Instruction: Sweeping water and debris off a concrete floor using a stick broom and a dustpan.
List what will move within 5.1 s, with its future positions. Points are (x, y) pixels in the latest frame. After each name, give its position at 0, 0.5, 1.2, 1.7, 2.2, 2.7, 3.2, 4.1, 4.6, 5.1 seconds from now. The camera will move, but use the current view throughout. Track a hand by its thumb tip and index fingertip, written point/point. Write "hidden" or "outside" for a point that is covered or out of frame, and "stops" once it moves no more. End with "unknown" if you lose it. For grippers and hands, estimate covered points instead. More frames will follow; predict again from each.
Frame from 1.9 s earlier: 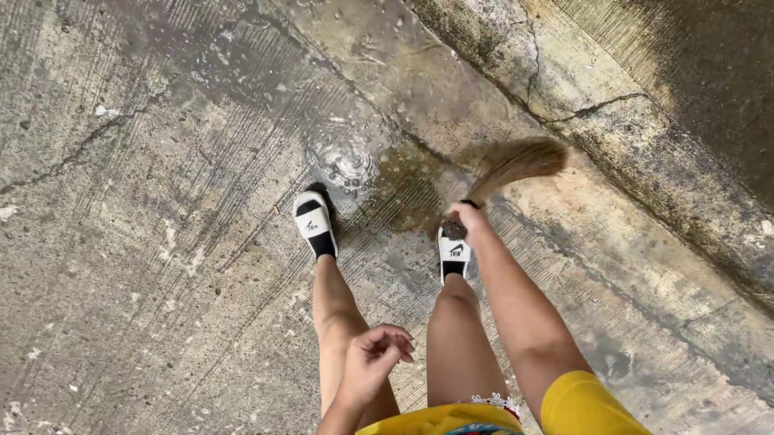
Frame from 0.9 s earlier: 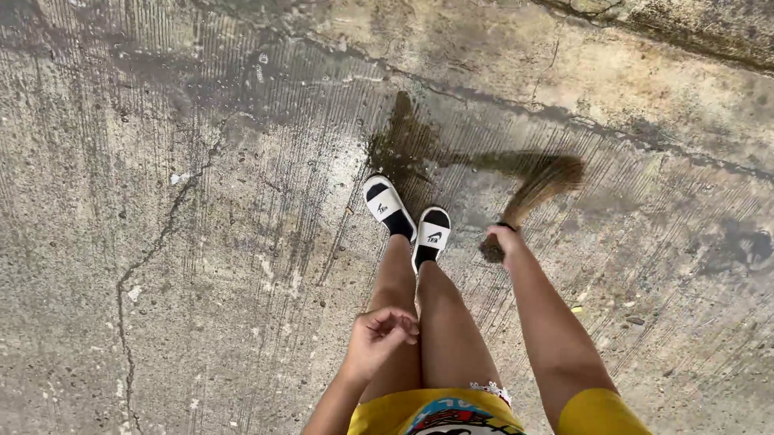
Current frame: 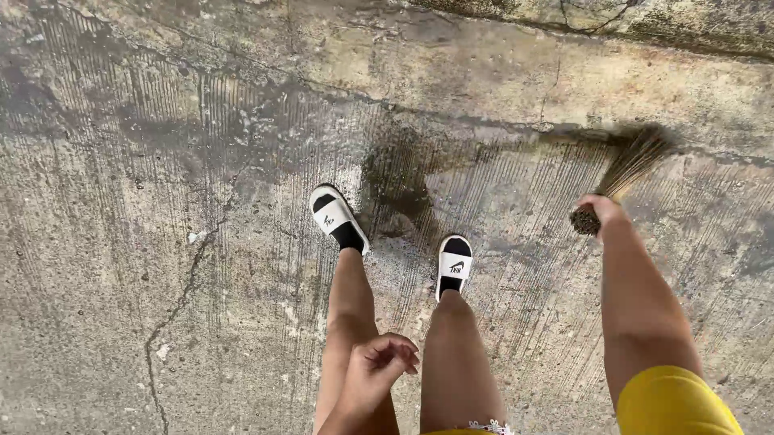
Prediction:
brown stick broom: (620, 178) (227, 83) (382, 95) (241, 31) (245, 62) (107, 46) (433, 250) (287, 121) (245, 62) outside
left hand: (410, 355)/(415, 352) (275, 333)/(280, 330) (245, 299)/(254, 296) (186, 276)/(190, 270) outside/(5, 294) outside outside outside outside outside
right hand: (578, 202)/(589, 204) (287, 172)/(301, 132) (343, 157)/(350, 151) (293, 164)/(315, 108) (220, 124)/(220, 127) (141, 156)/(165, 96) (391, 262)/(399, 272) (226, 208)/(289, 194) (201, 100)/(219, 103) outside

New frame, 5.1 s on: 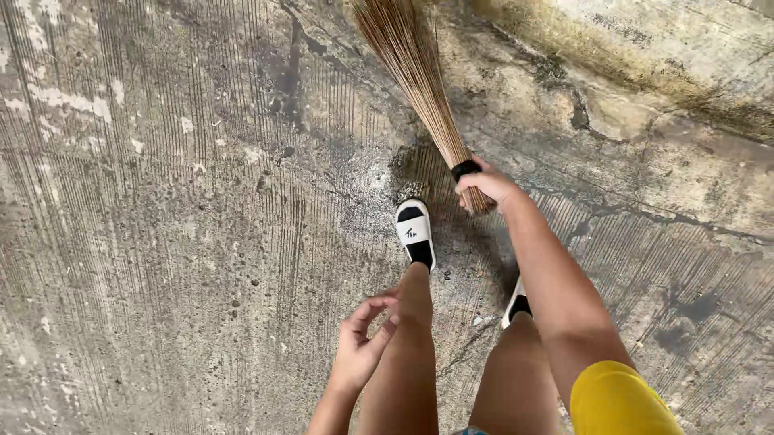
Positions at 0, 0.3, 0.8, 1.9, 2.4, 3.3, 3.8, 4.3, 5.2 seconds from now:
brown stick broom: (428, 101) (592, 161) (527, 140) (383, 43) outside outside (419, 155) outside outside
left hand: (398, 319)/(400, 303) (415, 295)/(418, 282) (383, 248)/(385, 236) (187, 123)/(192, 112) (142, 52)/(143, 37) outside outside outside outside
right hand: (459, 191)/(469, 155) (562, 267)/(602, 237) (469, 185)/(485, 181) (329, 104)/(358, 103) (363, 119)/(410, 77) outside (368, 177)/(398, 190) (169, 86)/(224, 61) outside

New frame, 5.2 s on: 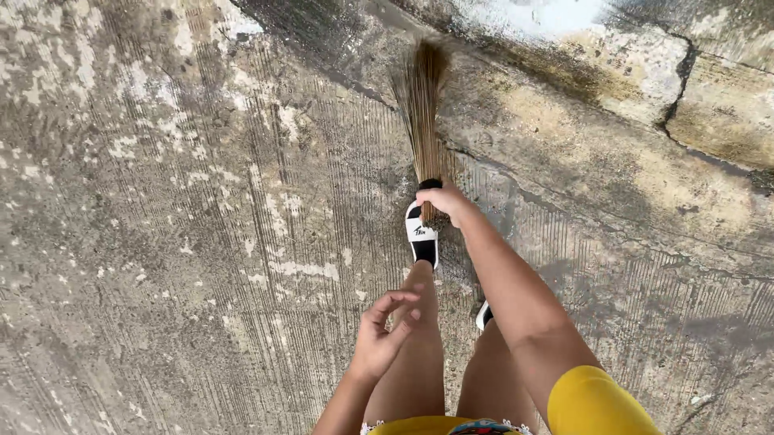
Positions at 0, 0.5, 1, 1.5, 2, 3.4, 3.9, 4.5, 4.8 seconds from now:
brown stick broom: (423, 130) (558, 192) outside outside outside outside hidden outside outside
left hand: (418, 313)/(421, 300) (519, 308)/(524, 293) outside unknown
right hand: (419, 205)/(423, 200) (546, 280)/(569, 240) outside outside outside outside unknown

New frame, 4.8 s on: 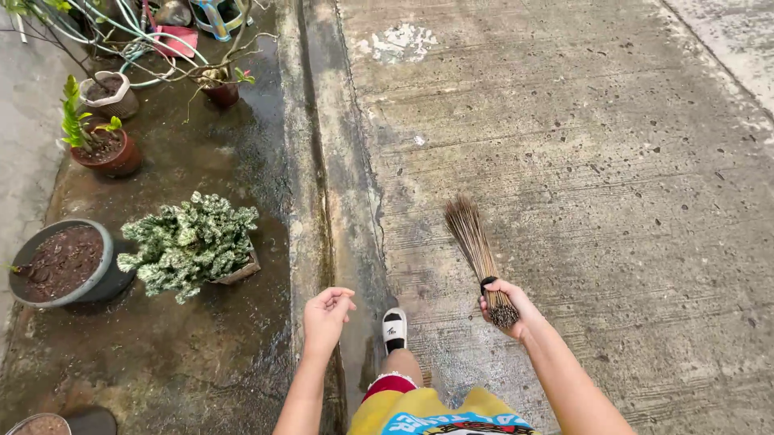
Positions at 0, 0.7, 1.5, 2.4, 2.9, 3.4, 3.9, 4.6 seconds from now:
brown stick broom: (480, 257) (462, 85) outside outside outside outside outside outside
red dustpan with handle: (177, 41) (177, 41) (177, 41) (177, 41) (177, 41) (175, 46) (192, 38) (255, 40)
left hand: (345, 299)/(353, 296) (385, 75)/(389, 73) outside outside outside outside/(161, 2) outside outside
right hand: (487, 288)/(486, 291) (471, 100)/(471, 105) outside outside outside outside outside outside

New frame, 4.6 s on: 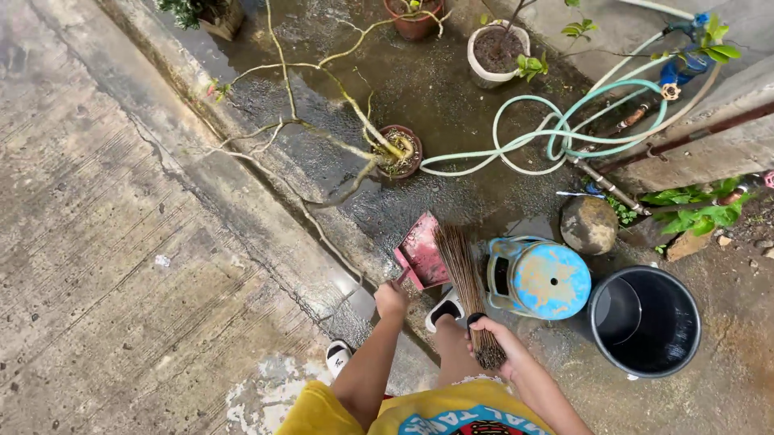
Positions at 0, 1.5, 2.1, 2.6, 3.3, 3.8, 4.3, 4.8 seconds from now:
brown stick broom: (467, 290) (76, 216) outside outside outside outside outside outside
red dustpan with handle: (422, 251) (155, 229) (33, 135) outside outside outside outside outside
left hand: (392, 284)/(398, 290) (90, 298)/(97, 294) outside outside outside outside outside outside
right hand: (474, 326)/(470, 330) (96, 243)/(100, 244) outside outside outside outside outside outside

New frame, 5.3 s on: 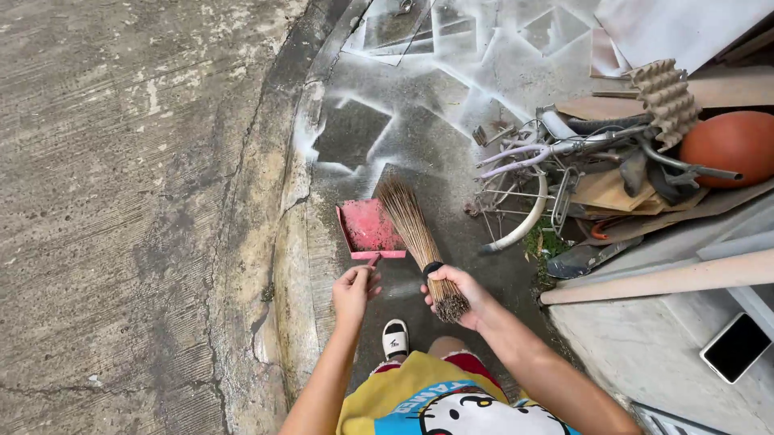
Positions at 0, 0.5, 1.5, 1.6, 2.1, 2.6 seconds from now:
brown stick broom: (420, 244) (449, 35) outside outside outside outside
red dustpan with handle: (369, 230) (407, 44) outside outside outside outside
left hand: (370, 271)/(375, 269) (401, 70)/(404, 72) outside outside outside outside
right hand: (430, 276)/(429, 279) (454, 54)/(452, 65) outside outside outside outside

